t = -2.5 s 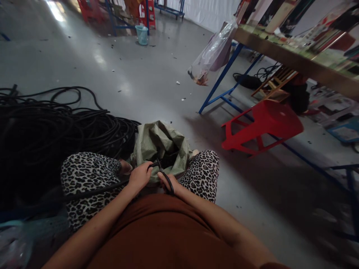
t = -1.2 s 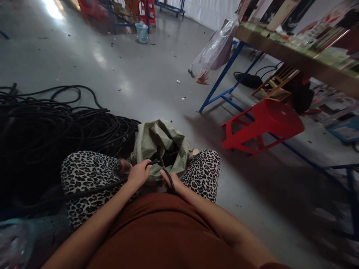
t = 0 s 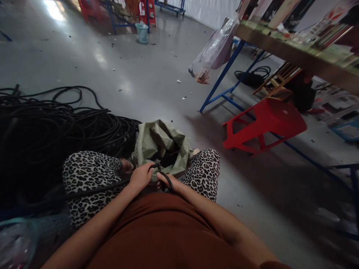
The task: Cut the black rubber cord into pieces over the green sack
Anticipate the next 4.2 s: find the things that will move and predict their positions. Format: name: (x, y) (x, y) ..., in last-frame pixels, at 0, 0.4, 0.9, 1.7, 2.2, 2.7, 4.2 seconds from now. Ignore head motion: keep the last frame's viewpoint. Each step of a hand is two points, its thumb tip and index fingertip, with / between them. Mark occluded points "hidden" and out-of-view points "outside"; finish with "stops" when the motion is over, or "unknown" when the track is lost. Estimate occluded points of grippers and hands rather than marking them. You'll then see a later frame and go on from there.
right hand: (157, 174)/(157, 182) (158, 173)/(158, 182) (159, 172)/(160, 182) (158, 173)/(163, 183) (159, 174)/(164, 183) (159, 172)/(160, 180) (156, 175)/(157, 184)

